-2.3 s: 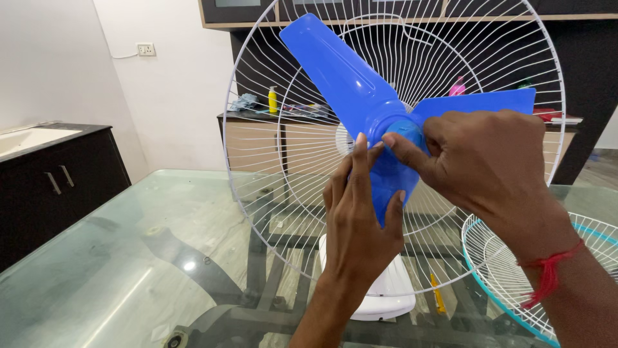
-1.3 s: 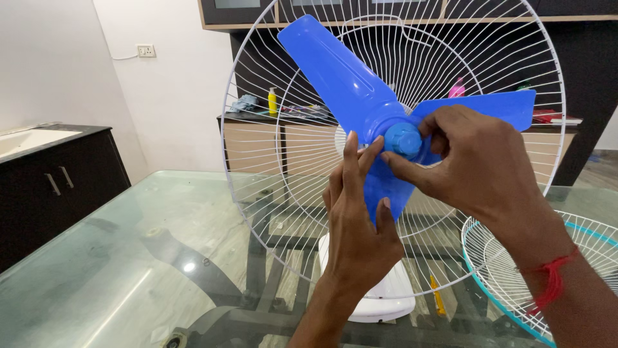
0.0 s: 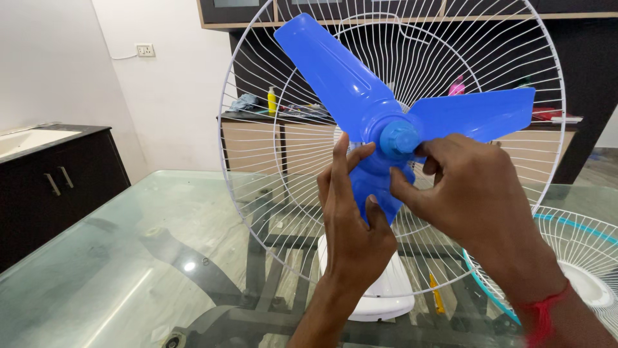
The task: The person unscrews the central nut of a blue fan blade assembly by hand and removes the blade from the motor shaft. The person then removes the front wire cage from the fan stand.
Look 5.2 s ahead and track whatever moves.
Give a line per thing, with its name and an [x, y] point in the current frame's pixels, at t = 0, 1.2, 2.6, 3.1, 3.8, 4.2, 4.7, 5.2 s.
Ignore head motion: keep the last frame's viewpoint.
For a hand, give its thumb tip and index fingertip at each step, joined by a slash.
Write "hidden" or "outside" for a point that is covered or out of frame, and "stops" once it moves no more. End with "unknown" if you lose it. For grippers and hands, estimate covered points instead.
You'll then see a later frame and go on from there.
blue blade cap nut: [399, 139] [414, 134] [406, 144] [410, 135] [405, 140] stops
left hand: [367, 201]/[341, 135] [391, 201]/[366, 141] [400, 207]/[359, 137] [403, 207]/[351, 140] stops
right hand: [390, 177]/[420, 163] [403, 134]/[438, 137] [396, 169]/[385, 124] [385, 143]/[424, 158] [428, 122]/[449, 123] [393, 167]/[392, 122] [396, 167]/[410, 120] [393, 170]/[432, 132]

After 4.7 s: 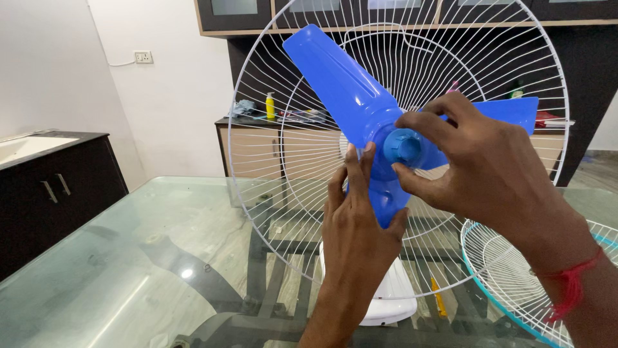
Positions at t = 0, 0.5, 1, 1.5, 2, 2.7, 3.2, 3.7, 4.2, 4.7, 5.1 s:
blue blade cap nut: [403, 148] [405, 146] [404, 146] [405, 151] [424, 162] [474, 202] [488, 287] [513, 335] outside outside outside
left hand: [404, 214]/[356, 147] [405, 212]/[354, 144] [404, 213]/[358, 145] [403, 214]/[354, 144] [404, 214]/[350, 146] [409, 207]/[377, 158] [396, 212]/[386, 188] [394, 219]/[387, 196] [395, 221]/[389, 202] [395, 220]/[389, 198] [393, 220]/[387, 197]
right hand: [395, 173]/[408, 127] [392, 176]/[430, 139] [410, 189]/[457, 185] [391, 172]/[390, 129] [394, 159]/[430, 184] [471, 217]/[462, 195] [475, 314]/[474, 272] outside/[504, 325] outside/[519, 347] outside [505, 345]/[518, 333]

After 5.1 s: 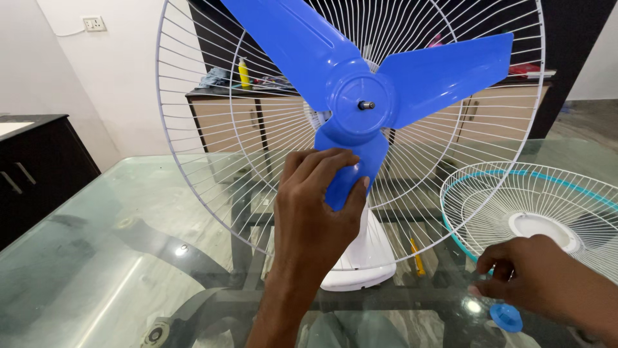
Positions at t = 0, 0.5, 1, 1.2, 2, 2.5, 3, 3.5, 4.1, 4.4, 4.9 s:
blue three-blade fan propeller: [361, 103] [362, 102] [360, 101] [363, 104] [338, 146] [164, 205] [80, 301] [97, 333] outside [105, 344] [110, 339]
left hand: [363, 183]/[355, 159] [344, 163]/[304, 116] [333, 158]/[321, 125] [330, 162]/[322, 131] [332, 163]/[325, 147] [172, 213]/[191, 214] [80, 299]/[102, 302] [91, 333]/[106, 331] [105, 347]/outside [115, 343]/outside [123, 336]/[87, 341]
right hand: [479, 293]/[492, 280] [417, 167]/[422, 143] [394, 144]/[389, 129] [397, 147]/[390, 132] [396, 185]/[397, 149] [341, 206]/[336, 191] [285, 227]/[285, 221] [259, 253]/[260, 245] [260, 251]/[262, 245] [264, 244]/[265, 237] [282, 229]/[285, 224]

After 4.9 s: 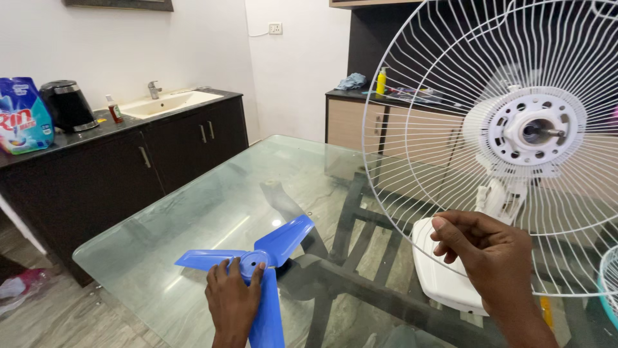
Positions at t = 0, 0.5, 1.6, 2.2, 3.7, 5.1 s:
blue three-blade fan propeller: [255, 265] [278, 267] stops
white grille lock nut: [535, 131] [535, 131] [535, 131] [535, 131] [562, 142] [558, 140]
white table fan with wire grille: [526, 150] [526, 150] [526, 150] [542, 159] [584, 152] [584, 152]
left hand: [262, 267]/[237, 260] [289, 249]/[308, 223] [387, 141]/[381, 126] [387, 146]/[394, 131] [536, 195]/[536, 104] [538, 195]/[539, 142]
right hand: [440, 223]/[439, 220] [532, 200]/[534, 194] outside outside [581, 190]/outside [553, 203]/outside

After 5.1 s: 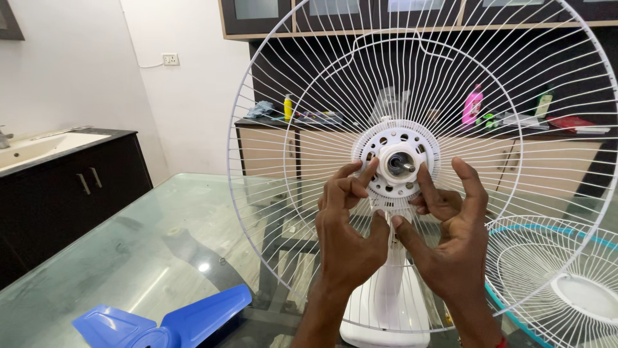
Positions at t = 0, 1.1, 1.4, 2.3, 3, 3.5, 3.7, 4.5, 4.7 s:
left hand: [380, 215]/[371, 173] [400, 196]/[385, 133] [404, 189]/[387, 146] [412, 189]/[385, 152] [408, 228]/[364, 155] [393, 216]/[360, 166] [385, 208]/[358, 182] [375, 227]/[356, 151] [371, 225]/[352, 152]
right hand: [393, 220]/[455, 162] [407, 189]/[460, 136] [410, 192]/[442, 125] [423, 175]/[423, 155] [414, 225]/[445, 166] [398, 231]/[436, 159] [390, 236]/[441, 153] [394, 230]/[432, 184] [393, 231]/[429, 182]

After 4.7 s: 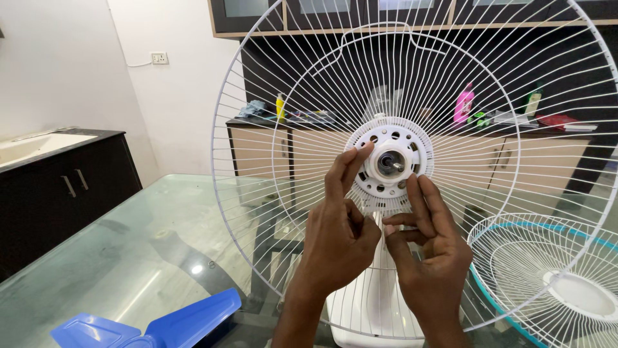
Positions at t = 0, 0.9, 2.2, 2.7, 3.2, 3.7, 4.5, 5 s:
left hand: [366, 223]/[347, 148] [378, 230]/[348, 145] [377, 227]/[344, 153] [371, 224]/[343, 145] [368, 220]/[346, 152] [378, 226]/[357, 158] [373, 216]/[350, 153] [374, 215]/[349, 155]
right hand: [389, 228]/[425, 178] [395, 231]/[425, 185] [404, 225]/[441, 175] [419, 215]/[433, 181] [404, 223]/[434, 165] [417, 218]/[435, 176] stops

